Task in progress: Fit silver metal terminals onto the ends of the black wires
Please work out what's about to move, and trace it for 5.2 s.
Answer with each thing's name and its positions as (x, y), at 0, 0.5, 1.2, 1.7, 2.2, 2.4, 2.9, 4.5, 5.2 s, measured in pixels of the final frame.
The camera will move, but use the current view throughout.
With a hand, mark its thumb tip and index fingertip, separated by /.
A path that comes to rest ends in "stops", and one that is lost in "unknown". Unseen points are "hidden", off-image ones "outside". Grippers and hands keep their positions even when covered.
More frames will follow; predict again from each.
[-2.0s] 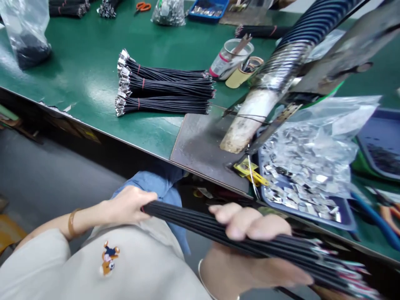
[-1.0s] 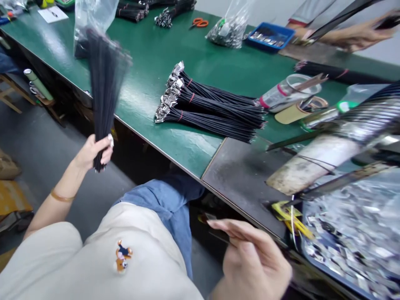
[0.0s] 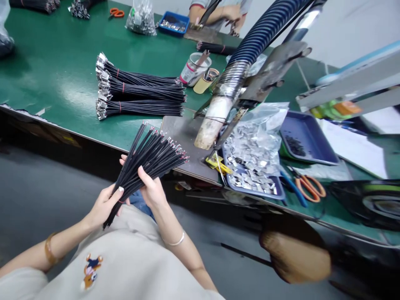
bundle of black wires with red band: (141, 171) (146, 174) (155, 131) (164, 133) (157, 140) (153, 140) (160, 135) stops
left hand: (127, 185)/(127, 199) (121, 202)/(117, 205) (142, 130)/(135, 134) (157, 141)/(152, 127) (149, 150)/(147, 135) (139, 149)/(131, 136) (138, 114)/(141, 96) (166, 160)/(180, 154) (179, 150)/(179, 154)
right hand: (139, 165)/(129, 157) (149, 163)/(142, 159) (198, 184)/(188, 171) (235, 184)/(227, 179) (159, 146)/(156, 137) (160, 145)/(158, 136) (173, 169)/(166, 159) (256, 162)/(253, 169) (266, 162)/(267, 168)

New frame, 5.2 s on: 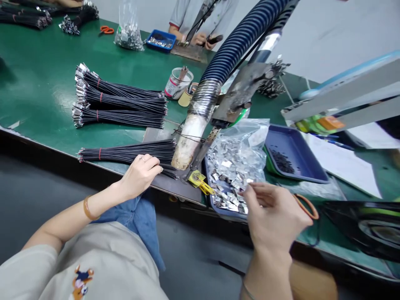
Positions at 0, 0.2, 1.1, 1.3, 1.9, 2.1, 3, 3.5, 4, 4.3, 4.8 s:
single black wire: (128, 163) (128, 165) (135, 174) (134, 175) (133, 176) (133, 176) (133, 180) (134, 183) (132, 176) stops
silver metal terminal: (242, 193) (243, 197) (188, 190) (184, 188) (184, 190) (182, 194) (185, 192) (201, 198) (190, 186) (188, 185) (191, 182)
left hand: (157, 169)/(158, 172) (160, 172)/(158, 174) (179, 189)/(179, 194) (178, 191)/(179, 195) (180, 196)/(179, 202) (180, 201)/(179, 206) (182, 199)/(175, 195) (185, 204)/(181, 201) (186, 191)/(182, 193) (187, 189)/(182, 192) (186, 184)/(184, 188)
right hand: (245, 185)/(247, 191) (241, 195)/(249, 205) (190, 196)/(187, 195) (184, 194)/(182, 193) (185, 196)/(183, 195) (183, 199)/(182, 200) (184, 200)/(182, 192) (199, 203)/(205, 198) (192, 198)/(193, 200) (187, 196)/(186, 200) (189, 191)/(190, 198)

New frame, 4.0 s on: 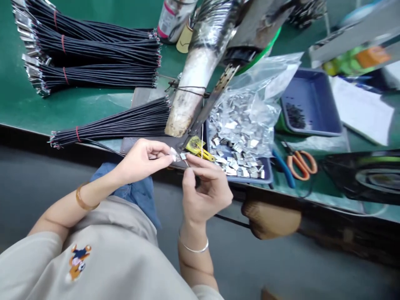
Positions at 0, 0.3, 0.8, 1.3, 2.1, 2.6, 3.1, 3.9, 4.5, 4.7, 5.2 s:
silver metal terminal: (183, 156) (180, 155) (183, 151) (184, 151) (185, 153) (185, 152) (184, 151) (188, 167) (178, 165) (180, 160) (184, 152)
left hand: (177, 162)/(174, 165) (179, 160)/(174, 163) (178, 155)/(176, 158) (178, 155)/(174, 160) (178, 155)/(175, 159) (179, 155)/(175, 159) (179, 155)/(175, 161) (176, 167)/(173, 173) (174, 171)/(173, 175) (175, 163)/(170, 168) (177, 153)/(171, 163)
right hand: (185, 169)/(186, 170) (179, 166)/(178, 171) (182, 161)/(183, 168) (181, 163)/(182, 172) (182, 160)/(184, 164) (182, 158)/(184, 161) (183, 156)/(184, 161) (189, 165)/(194, 169) (179, 167)/(178, 171) (220, 172)/(223, 170) (180, 161)/(183, 163)

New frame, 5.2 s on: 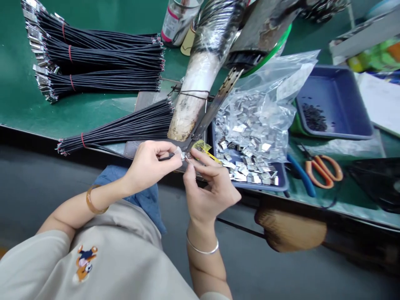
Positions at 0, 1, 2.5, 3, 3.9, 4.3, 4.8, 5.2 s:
silver metal terminal: hidden hidden hidden (197, 167) (182, 164) (196, 160) (183, 161) (203, 162)
left hand: (180, 158)/(175, 167) (178, 160)/(175, 167) (166, 152)/(165, 156) (178, 167)/(176, 173) (180, 173)/(179, 178) (177, 167)/(173, 173) (181, 169)/(174, 173) (181, 173)/(178, 175)
right hand: (184, 166)/(186, 167) (185, 167)/(186, 170) (227, 149)/(239, 158) (196, 171)/(197, 173) (183, 171)/(182, 175) (200, 170)/(196, 166) (182, 169)/(181, 165) (203, 174)/(199, 170)

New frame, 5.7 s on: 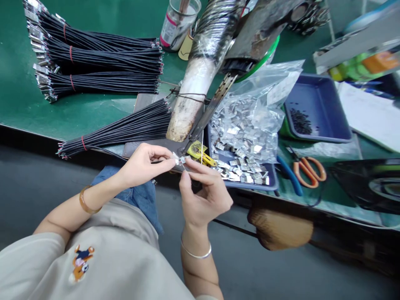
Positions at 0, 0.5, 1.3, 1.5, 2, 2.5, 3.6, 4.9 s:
silver metal terminal: (182, 159) (186, 154) (184, 156) (186, 157) (186, 157) (183, 161) (189, 176) (184, 161)
left hand: (181, 164)/(177, 169) (178, 158)/(179, 163) (179, 158)/(176, 163) (180, 158)/(178, 162) (179, 160)/(179, 164) (177, 162)/(175, 170) (180, 174)/(176, 185) (177, 164)/(176, 170)
right hand: (181, 172)/(184, 175) (181, 164)/(180, 170) (182, 164)/(183, 164) (181, 164)/(183, 163) (181, 163)/(184, 166) (185, 166)/(185, 169) (191, 169)/(193, 175) (186, 171)/(189, 171)

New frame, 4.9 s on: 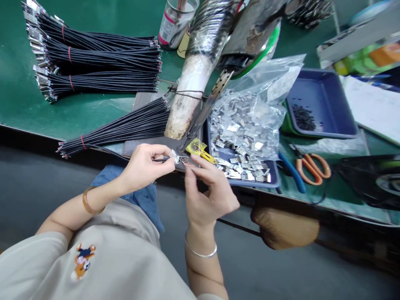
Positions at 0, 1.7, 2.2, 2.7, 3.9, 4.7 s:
single black wire: (119, 156) hidden (123, 148) stops
silver metal terminal: hidden hidden hidden (232, 157) (182, 162) (179, 164)
left hand: (176, 162)/(175, 167) (157, 146)/(159, 145) (157, 149)/(158, 152) (166, 170)/(167, 175) (176, 168)/(174, 170) (171, 170)/(169, 177)
right hand: (185, 169)/(187, 168) (235, 162)/(242, 172) (226, 155)/(239, 162) (232, 161)/(239, 164) (182, 166)/(180, 167) (178, 172)/(177, 175)

